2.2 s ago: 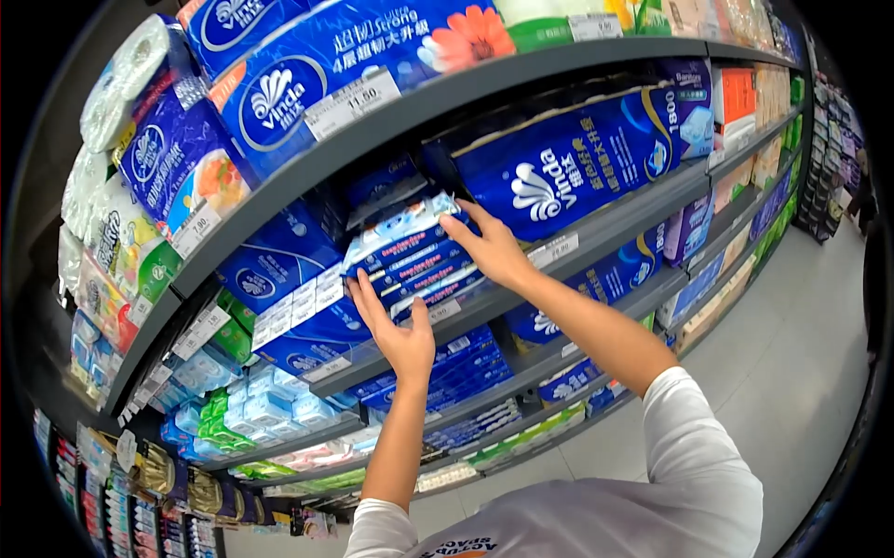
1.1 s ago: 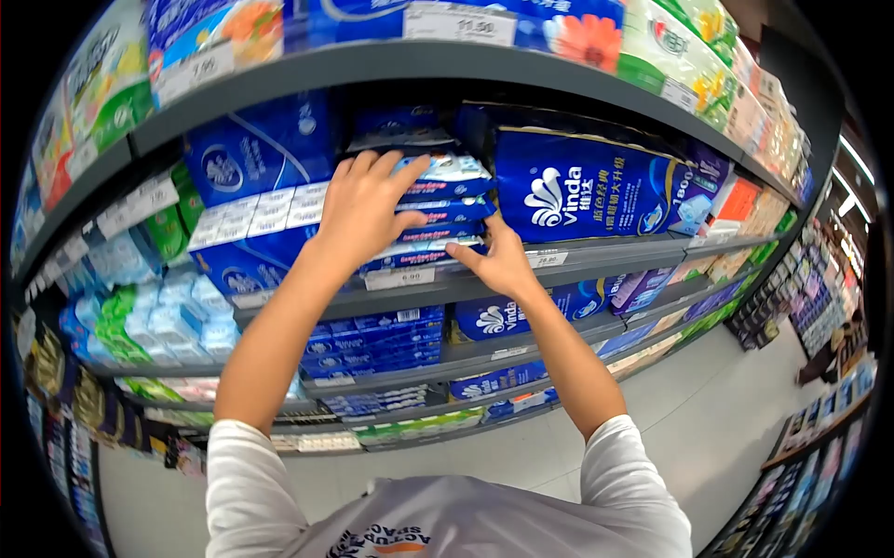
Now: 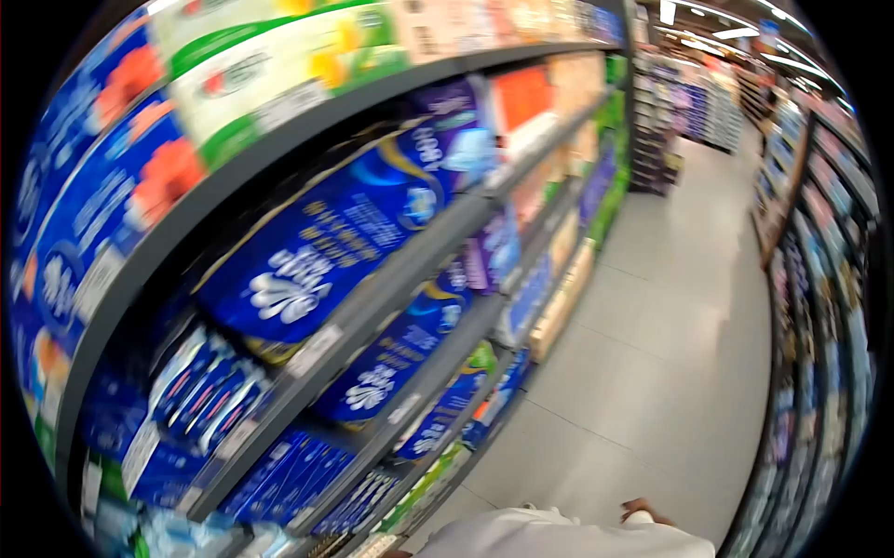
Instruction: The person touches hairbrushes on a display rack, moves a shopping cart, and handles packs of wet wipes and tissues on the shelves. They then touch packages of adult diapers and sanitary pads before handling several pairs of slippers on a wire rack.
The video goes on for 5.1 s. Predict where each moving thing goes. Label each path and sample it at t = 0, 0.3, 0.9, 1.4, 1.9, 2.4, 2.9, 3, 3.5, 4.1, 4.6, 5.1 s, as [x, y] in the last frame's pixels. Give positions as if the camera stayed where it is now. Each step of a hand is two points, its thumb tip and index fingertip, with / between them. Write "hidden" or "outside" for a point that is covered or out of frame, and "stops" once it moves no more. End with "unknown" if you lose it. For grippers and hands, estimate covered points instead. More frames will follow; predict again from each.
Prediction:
left hand: [410, 556]/[410, 551] [397, 479]/[393, 474] [305, 359]/[278, 345] [275, 327]/[235, 331] [280, 315]/[243, 314] [356, 232]/[346, 229] [346, 282]/[326, 279] [393, 301]/[371, 295] [339, 393]/[316, 408] [409, 352]/[398, 350] [515, 259]/[505, 250] [521, 302]/[512, 298]
right hand: [619, 513]/[618, 506] [627, 498]/[630, 499] [581, 341]/[579, 343] [495, 193]/[494, 178] [413, 185]/[429, 163] [426, 171]/[420, 166] [405, 191]/[400, 189] [424, 208]/[418, 204] [456, 292]/[465, 273] [459, 300]/[456, 282] [514, 248]/[509, 233] [664, 379]/[666, 381]

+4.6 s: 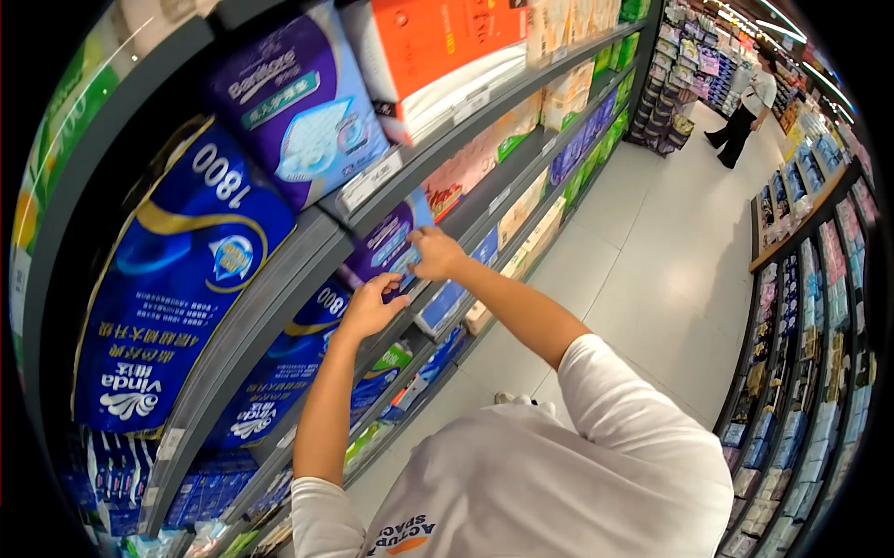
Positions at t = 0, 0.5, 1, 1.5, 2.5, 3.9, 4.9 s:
left hand: [403, 299]/[395, 278] [416, 342]/[409, 331] [479, 110]/[477, 89] [412, 101]/[403, 92] [408, 107]/[367, 95] [517, 138]/[502, 136] [579, 103]/[565, 94]
right hand: [414, 267]/[413, 239] [604, 406]/[606, 408] [579, 296]/[583, 303] [578, 114]/[574, 110] [536, 41]/[534, 30] [655, 263]/[658, 264] [674, 255]/[674, 260]

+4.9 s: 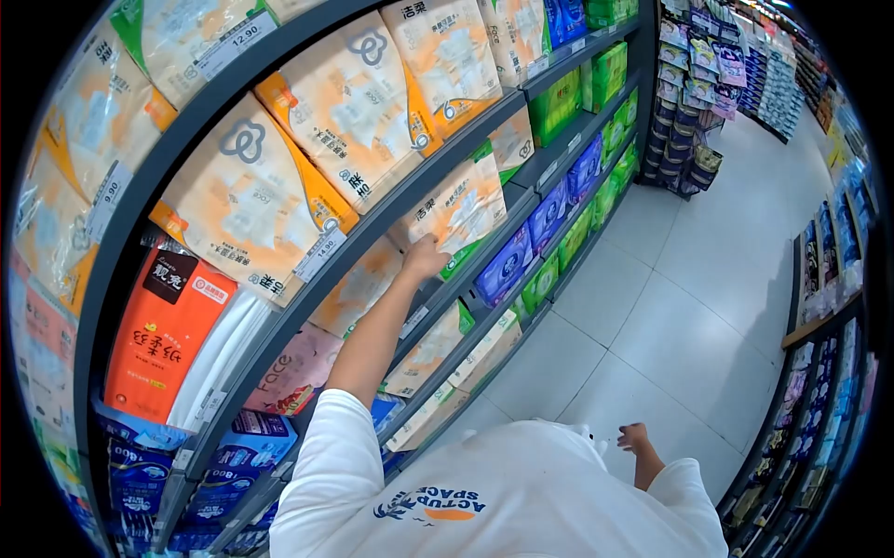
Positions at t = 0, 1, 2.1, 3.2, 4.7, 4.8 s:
left hand: [447, 255]/[434, 237] [492, 181]/[482, 160] [353, 160]/[334, 131] [528, 61]/[528, 39] [781, 64]/[784, 88] [784, 65]/[787, 89]
right hand: [618, 428]/[619, 433] [630, 402]/[632, 407] [441, 107]/[428, 66] [542, 45]/[537, 27] [752, 264]/[751, 268] [744, 248]/[744, 253]

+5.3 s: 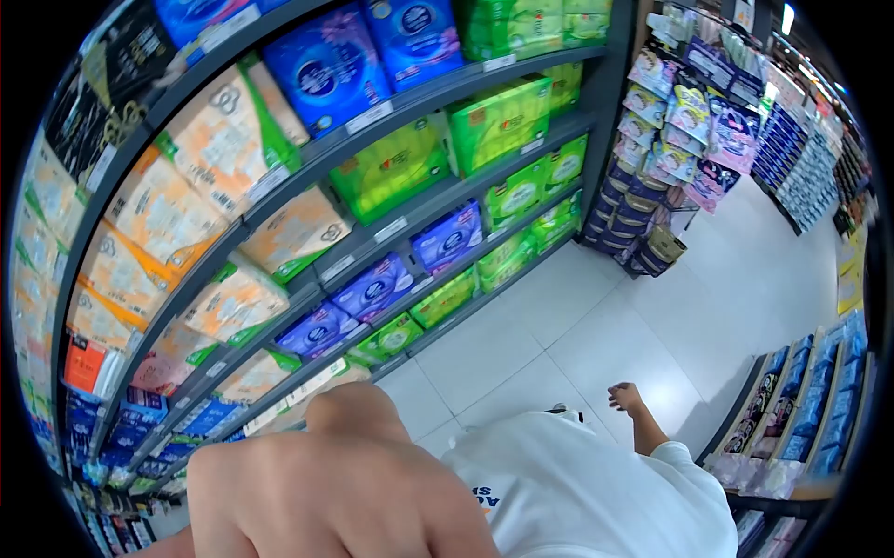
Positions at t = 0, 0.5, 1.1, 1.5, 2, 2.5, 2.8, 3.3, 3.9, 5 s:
right hand: [609, 389]/[609, 392] [651, 410]/[649, 413] [671, 438]/[668, 442] [681, 425]/[677, 428] [685, 418]/[681, 423] [748, 232]/[747, 234] [755, 163]/[757, 160] [753, 114]/[756, 112] [756, 117]/[757, 117] [706, 121]/[706, 110]

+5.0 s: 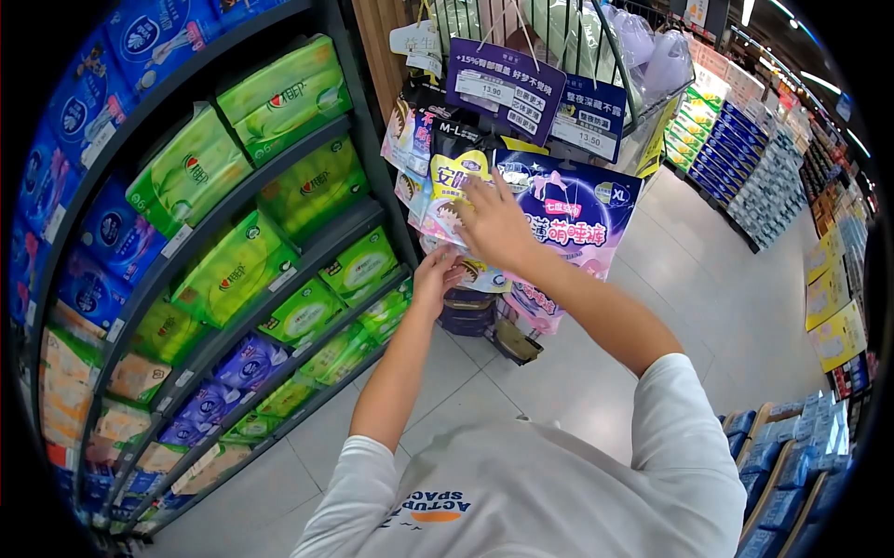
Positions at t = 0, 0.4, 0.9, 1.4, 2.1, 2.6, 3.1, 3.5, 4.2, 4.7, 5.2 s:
pair of green slippers in plastic wrap: hidden hidden hidden [645, 149] [645, 149] [645, 149] [645, 149] [645, 149] [614, 150] [621, 147] [612, 151]
left hand: [450, 256]/[453, 253] [407, 483]/[405, 483] [450, 398]/[452, 402] [698, 136]/[700, 124] [650, 140]/[643, 119] [656, 328]/[654, 311] [607, 540]/[600, 537] [650, 289]/[638, 280] [603, 177]/[580, 175] [611, 172]/[596, 171] [606, 182]/[590, 177]
right hand: [463, 231]/[466, 206] [572, 440]/[579, 439] [625, 368]/[626, 373] [680, 107]/[680, 97] [640, 91]/[629, 93] [662, 342]/[658, 332] [708, 375]/[710, 375] [669, 257]/[663, 251] [635, 155]/[629, 138] [639, 155]/[627, 139] [634, 156]/[617, 143]

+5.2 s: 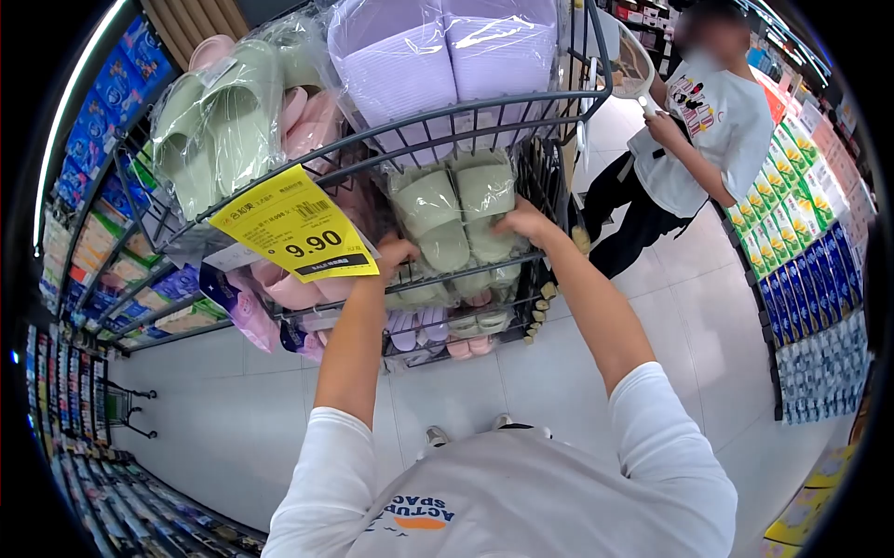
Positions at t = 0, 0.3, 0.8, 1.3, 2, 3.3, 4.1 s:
left hand: [416, 251]/[413, 235] [437, 258]/[432, 235] [435, 245]/[426, 212] [437, 236]/[413, 217] [324, 32]/outside [364, 4]/outside [374, 497]/[372, 499]
right hand: [492, 229]/[493, 199] [499, 223]/[497, 210] [500, 232]/[498, 208] [505, 235]/[541, 197] [521, 5]/outside outside [557, 455]/[559, 455]

